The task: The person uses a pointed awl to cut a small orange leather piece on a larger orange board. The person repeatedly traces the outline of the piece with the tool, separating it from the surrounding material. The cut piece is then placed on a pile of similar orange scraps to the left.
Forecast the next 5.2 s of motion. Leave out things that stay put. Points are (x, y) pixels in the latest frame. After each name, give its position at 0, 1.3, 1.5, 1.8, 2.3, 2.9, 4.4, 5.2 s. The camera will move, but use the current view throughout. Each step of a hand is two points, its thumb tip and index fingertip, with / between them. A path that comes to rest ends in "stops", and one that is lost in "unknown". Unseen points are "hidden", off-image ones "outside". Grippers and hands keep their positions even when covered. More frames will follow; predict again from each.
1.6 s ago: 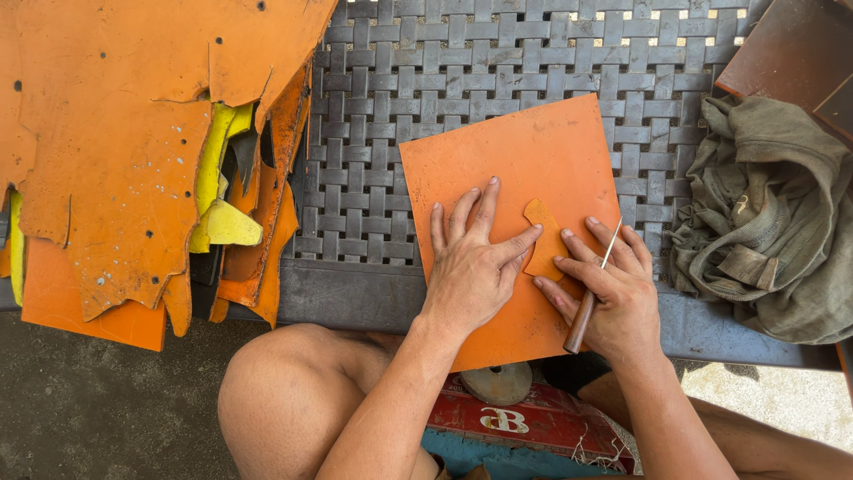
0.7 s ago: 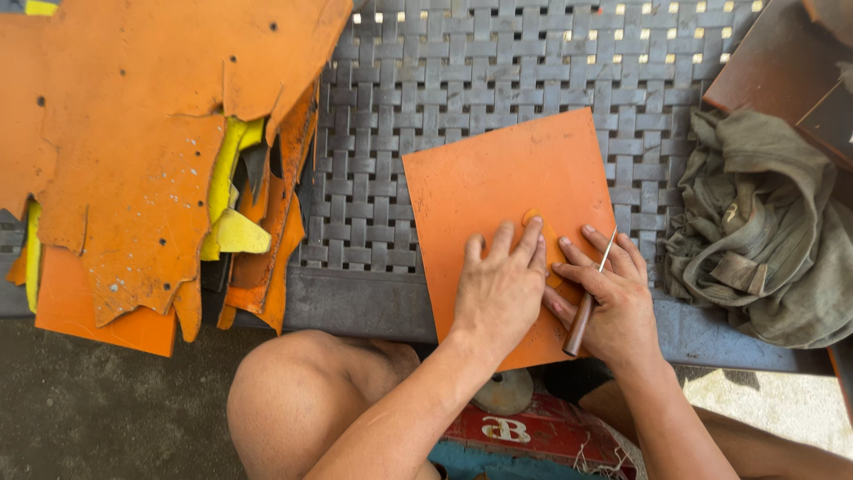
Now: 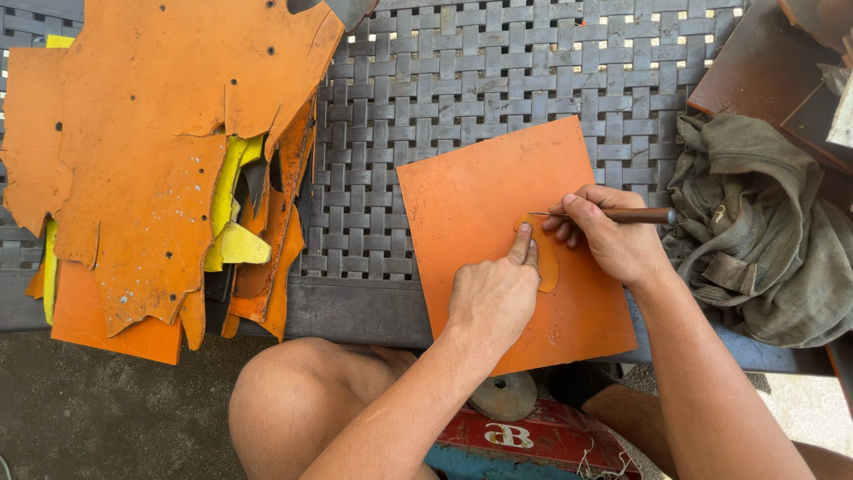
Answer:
wooden-handled awl: (606, 215) (578, 335) (573, 341) (782, 335) (521, 227) (509, 229) (508, 175) (601, 361)
small curved orange template piece: (541, 255) (546, 277) (546, 281) (519, 233) (531, 271) (535, 272) (532, 266) (467, 283)
rectangular orange board: (514, 245) (514, 245) (514, 245) (514, 245) (514, 245) (514, 245) (514, 245) (508, 264)
left hand: (512, 276)/(524, 241) (519, 279)/(518, 271) (529, 264)/(522, 272) (531, 257)/(533, 273) (568, 300)/(558, 298) (567, 299)/(555, 294) (562, 288)/(544, 284) (497, 315)/(465, 281)
right hand: (572, 199)/(557, 216) (545, 302)/(537, 304) (547, 309)/(546, 314) (726, 260)/(698, 275) (480, 241)/(502, 267) (487, 244)/(520, 251) (479, 186)/(513, 209) (575, 345)/(596, 329)

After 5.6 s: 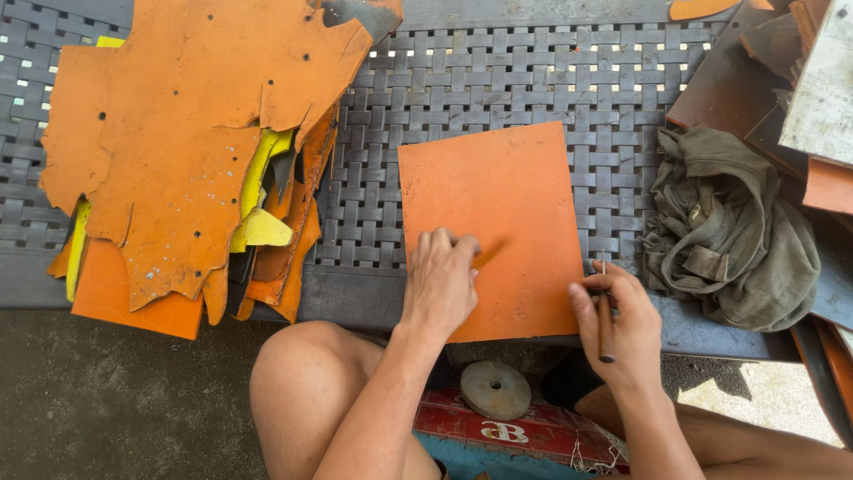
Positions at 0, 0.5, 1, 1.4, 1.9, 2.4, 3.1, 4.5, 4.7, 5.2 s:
wooden-handled awl: (605, 309) (600, 298) (587, 271) (580, 265) stops
small curved orange template piece: (485, 255) (499, 278) (545, 235) (549, 221) (548, 220) (547, 220) (546, 220) (547, 224) (547, 223) (547, 216)
left hand: (471, 270)/(472, 251) (498, 296)/(470, 277) (536, 252)/(541, 223) (549, 248)/(542, 219) (545, 243)/(538, 222) (545, 244)/(539, 222) (545, 244)/(538, 224) (525, 241)/(540, 222) unknown
right hand: (576, 287)/(592, 280) (567, 295)/(568, 272) (541, 283)/(557, 241) (544, 265)/(553, 231) (542, 261)/(552, 230) (544, 261)/(552, 230) (543, 261)/(553, 232) (544, 264)/(553, 236) (544, 264)/(553, 236) (556, 272)/(557, 239)

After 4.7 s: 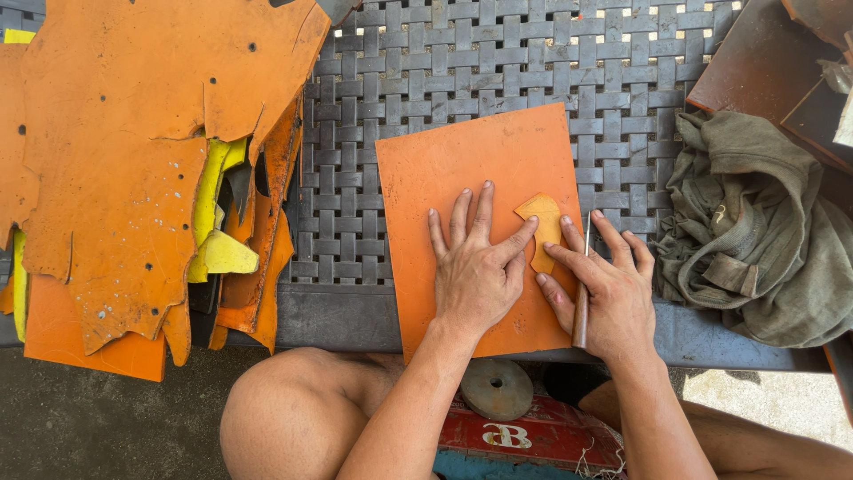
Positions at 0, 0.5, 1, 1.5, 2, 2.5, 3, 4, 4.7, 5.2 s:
wooden-handled awl: (584, 281) (586, 275) (616, 148) (610, 169) (614, 322) (560, 343) (649, 325) (581, 275) stops
right hand: (542, 279)/(552, 246) (557, 285)/(557, 248) (581, 132)/(563, 170) (572, 154)/(556, 180) (589, 283)/(564, 282) (536, 308)/(538, 286) (631, 284)/(619, 264) (551, 271)/(565, 249) stops

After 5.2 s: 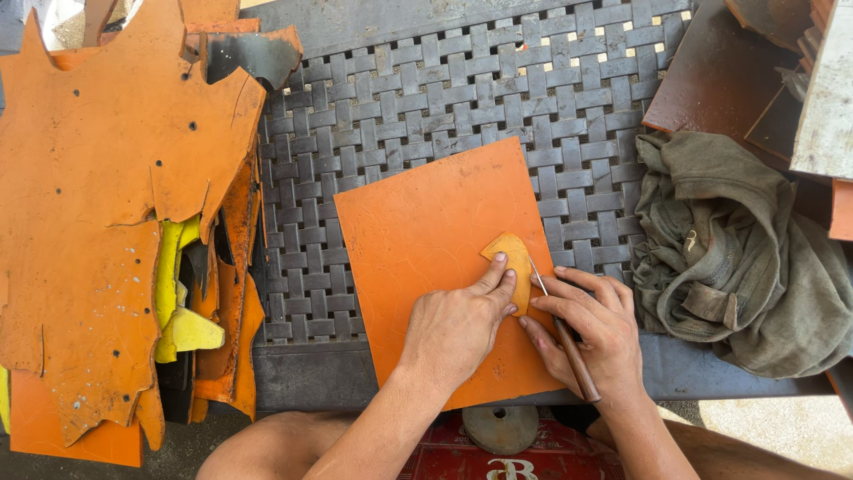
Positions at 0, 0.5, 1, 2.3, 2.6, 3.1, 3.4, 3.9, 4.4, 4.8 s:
wooden-handled awl: (561, 329) (575, 327) (575, 325) (577, 329) (580, 330) (578, 331) (565, 331) stops
right hand: (527, 326)/(538, 302) (536, 321)/(548, 298) (536, 318)/(554, 295) (552, 320)/(557, 300) (550, 319)/(560, 302) (537, 329)/(557, 297) (529, 332)/(544, 301) stops

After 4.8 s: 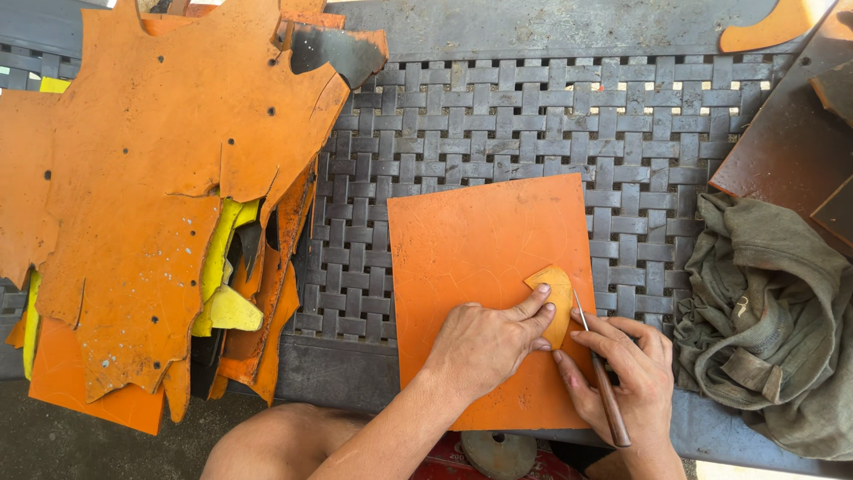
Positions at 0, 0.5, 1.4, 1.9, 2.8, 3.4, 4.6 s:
wooden-handled awl: (597, 368) (598, 380) (563, 448) (768, 477) (546, 284) (537, 240) (714, 272)
small curved orange template piece: (556, 303) (556, 317) (542, 289) (542, 284) (552, 325) (556, 309) (549, 311)
left hand: (551, 350)/(545, 313) (541, 317)/(539, 330) (559, 337)/(564, 339) (558, 338)/(568, 341) (585, 346)/(580, 328) (577, 340)/(568, 315) (590, 357)/(573, 341)
right hand: (561, 359)/(578, 335) (563, 370)/(580, 350) (544, 405)/(547, 395) (748, 417)/(719, 391) (503, 301)/(540, 323) (505, 253)/(532, 266) (674, 251)/(670, 252)

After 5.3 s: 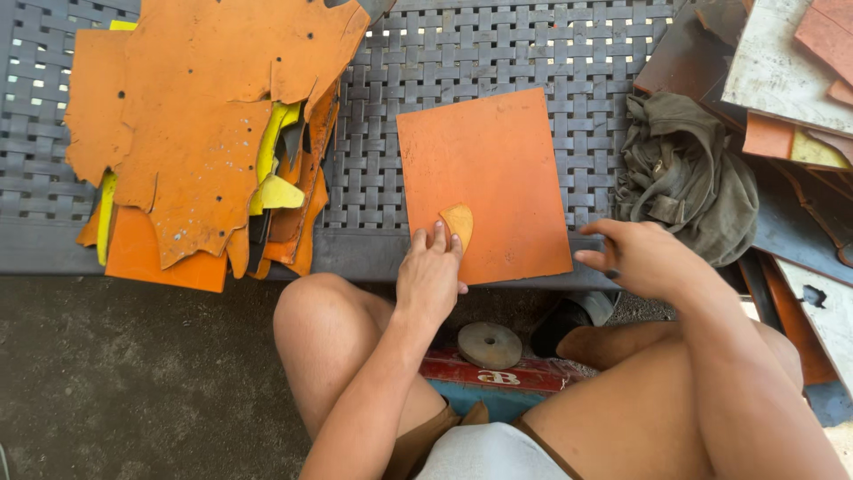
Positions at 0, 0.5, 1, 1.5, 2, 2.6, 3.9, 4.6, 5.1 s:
wooden-handled awl: (616, 264) (574, 229) (612, 205) (545, 196) (528, 211) (533, 213) (509, 237) (489, 244) (484, 245)
small curved orange template piece: (458, 227) (479, 211) (483, 222) (451, 227) (427, 225) (435, 239) (454, 240) (445, 239) (443, 238)
rectangular orange board: (484, 191) (508, 171) (516, 179) (508, 171) (488, 172) stops
left hand: (458, 287)/(453, 235) (481, 269)/(477, 210) (476, 253)/(462, 234) (450, 248)/(434, 250) (435, 245)/(432, 257) (444, 240)/(405, 221) (449, 250)/(454, 237) (455, 263)/(425, 231) (451, 258)/(422, 229)
right hand: (580, 258)/(587, 235) (575, 250)/(574, 230) (582, 213)/(604, 214) (518, 221)/(524, 177) (503, 234)/(527, 209) (510, 208)/(521, 206) (485, 255)/(491, 218) (473, 262)/(467, 242) (465, 266)/(463, 238)

